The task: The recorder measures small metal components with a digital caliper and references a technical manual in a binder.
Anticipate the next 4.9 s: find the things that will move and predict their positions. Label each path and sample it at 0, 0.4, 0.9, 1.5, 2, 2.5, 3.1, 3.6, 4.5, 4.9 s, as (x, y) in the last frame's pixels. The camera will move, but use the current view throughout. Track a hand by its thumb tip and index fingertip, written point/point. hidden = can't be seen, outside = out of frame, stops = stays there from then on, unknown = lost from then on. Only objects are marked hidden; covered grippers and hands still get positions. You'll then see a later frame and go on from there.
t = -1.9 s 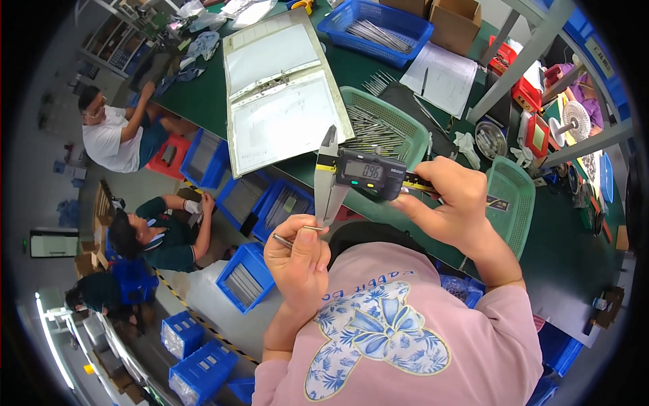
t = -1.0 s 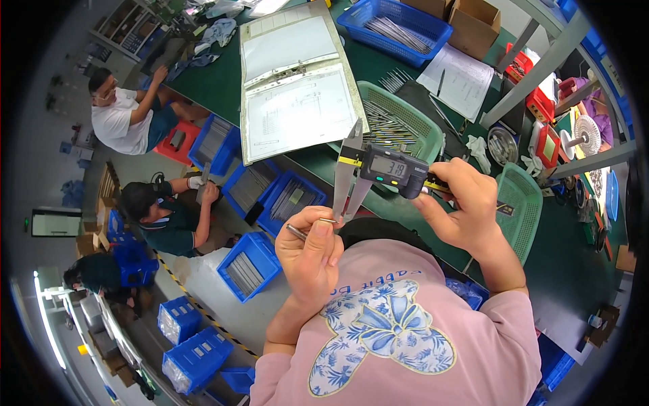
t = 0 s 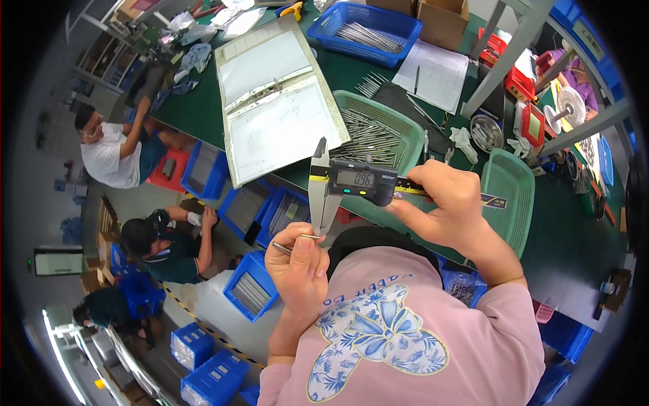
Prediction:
digital caliper: (363, 182) (335, 200) (351, 300) (407, 376) outside outside outside outside outside outside
small bent metal clip: (310, 236) (299, 230) (329, 303) hidden hidden outside outside outside outside outside
slim metal tube: (283, 249) (278, 233) (308, 286) (364, 226) hidden hidden hidden hidden hidden hidden
left hand: (303, 240)/(306, 230) (289, 229)/(299, 220) (322, 296)/(326, 295) (378, 208)/(382, 210) (421, 138)/(421, 141) outside outside outside outside outside
right hand: (394, 205)/(414, 184) (326, 256)/(332, 237) (326, 318)/(331, 317) (390, 375)/(386, 375) outside outside outside outside outside outside

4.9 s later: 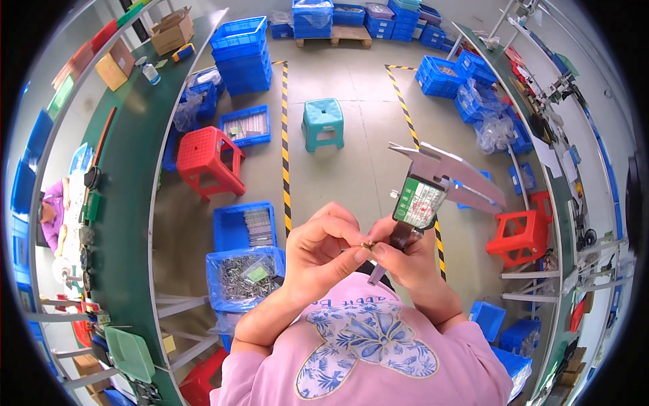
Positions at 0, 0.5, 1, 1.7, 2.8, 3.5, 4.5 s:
digital caliper: (419, 203) (386, 163) (330, 81) (301, 74) (162, 119) (144, 127) (149, 126)
left hand: (364, 253)/(363, 242) (347, 205)/(343, 203) (321, 103)/(322, 104) (193, 164)/(194, 161) (139, 207)/(141, 207) (108, 185)/(108, 185) (74, 226)/(75, 228)
right hand: (373, 244)/(368, 241) (356, 204)/(362, 203) (326, 108)/(334, 108) (309, 85)/(313, 83) (168, 117)/(172, 113) (148, 127)/(149, 122) (152, 124)/(151, 120)

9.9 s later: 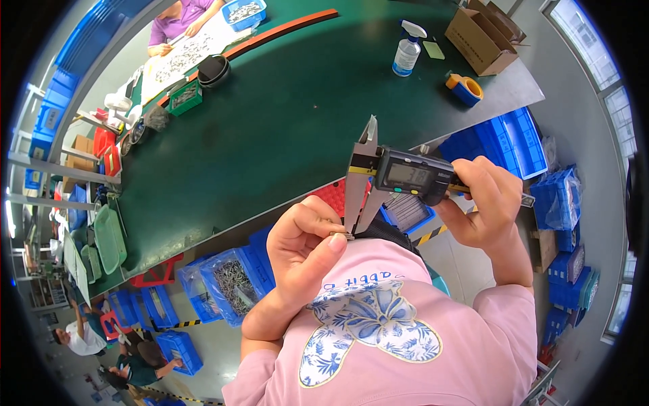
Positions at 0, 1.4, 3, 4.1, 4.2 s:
digital caliper: (413, 177) (408, 171) (408, 173) (344, 151) (341, 151)
left hand: (340, 240)/(331, 236) (337, 239)/(328, 235) (337, 240)/(328, 237) (345, 180)/(342, 187) (348, 177)/(345, 184)
right hand: (432, 196)/(454, 170) (434, 195)/(452, 168) (433, 197)/(452, 172) (350, 186)/(363, 175) (352, 180)/(365, 173)

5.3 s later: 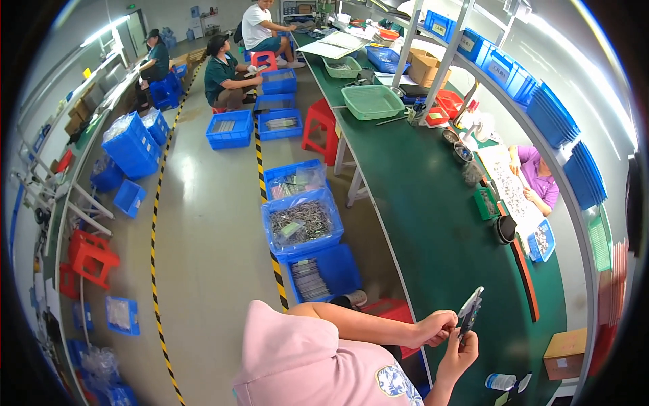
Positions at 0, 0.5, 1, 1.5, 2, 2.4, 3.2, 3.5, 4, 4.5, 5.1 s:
digital caliper: (469, 317) (463, 322) (460, 330) (495, 345) (485, 373) (481, 385) (478, 384) (476, 380) stops
small bent metal clip: hidden hidden hidden (449, 326) (453, 349) (460, 362) (458, 363) (457, 361) (460, 354) stops
left hand: (454, 321)/(449, 327) (451, 326)/(447, 331) (445, 350)/(447, 348) (446, 323)/(448, 324) (455, 337)/(458, 339) (454, 359)/(464, 355) (452, 363)/(460, 358) (451, 360)/(459, 357) (456, 353)/(460, 351) (460, 347)/(463, 345) (459, 349)/(462, 345)
right hand: (458, 330)/(455, 335) (454, 342)/(459, 345) (451, 348)/(453, 352) (483, 366)/(493, 369) (469, 392)/(487, 396) (465, 402)/(490, 399) (463, 398)/(483, 402) (463, 396)/(480, 402) (463, 395)/(483, 397) (461, 396)/(481, 399) (462, 395)/(475, 400)

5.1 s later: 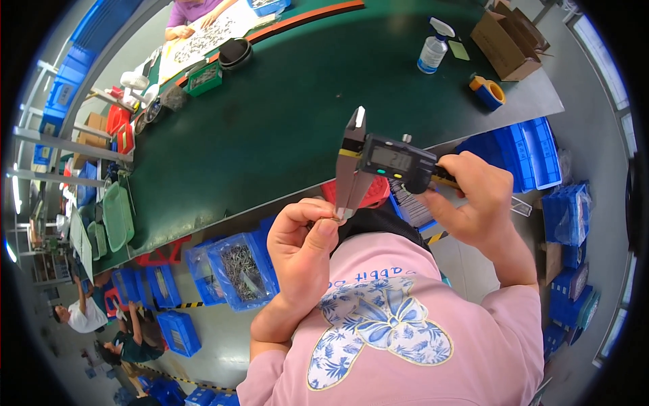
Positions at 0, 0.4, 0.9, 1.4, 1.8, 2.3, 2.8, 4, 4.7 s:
digital caliper: (396, 162) (388, 165) (404, 167) (410, 171) (407, 175) (385, 167) (364, 131) (303, 293) (278, 392)
small bent metal clip: (336, 219) (330, 221) (348, 224) (355, 226) (354, 235) (340, 227) (306, 200) hidden hidden
left hand: (329, 224)/(324, 216) (320, 222)/(320, 215) (346, 230)/(342, 224) (350, 230)/(347, 227) (351, 237)/(346, 234) (341, 227)/(338, 224) (299, 195)/(302, 193) (310, 383)/(305, 380) outside
right hand: (423, 192)/(442, 168) (418, 197)/(439, 173) (428, 191)/(446, 162) (430, 193)/(450, 164) (426, 199)/(452, 174) (422, 191)/(438, 164) (384, 150)/(398, 148) (319, 296)/(319, 281) (283, 392)/(279, 383)

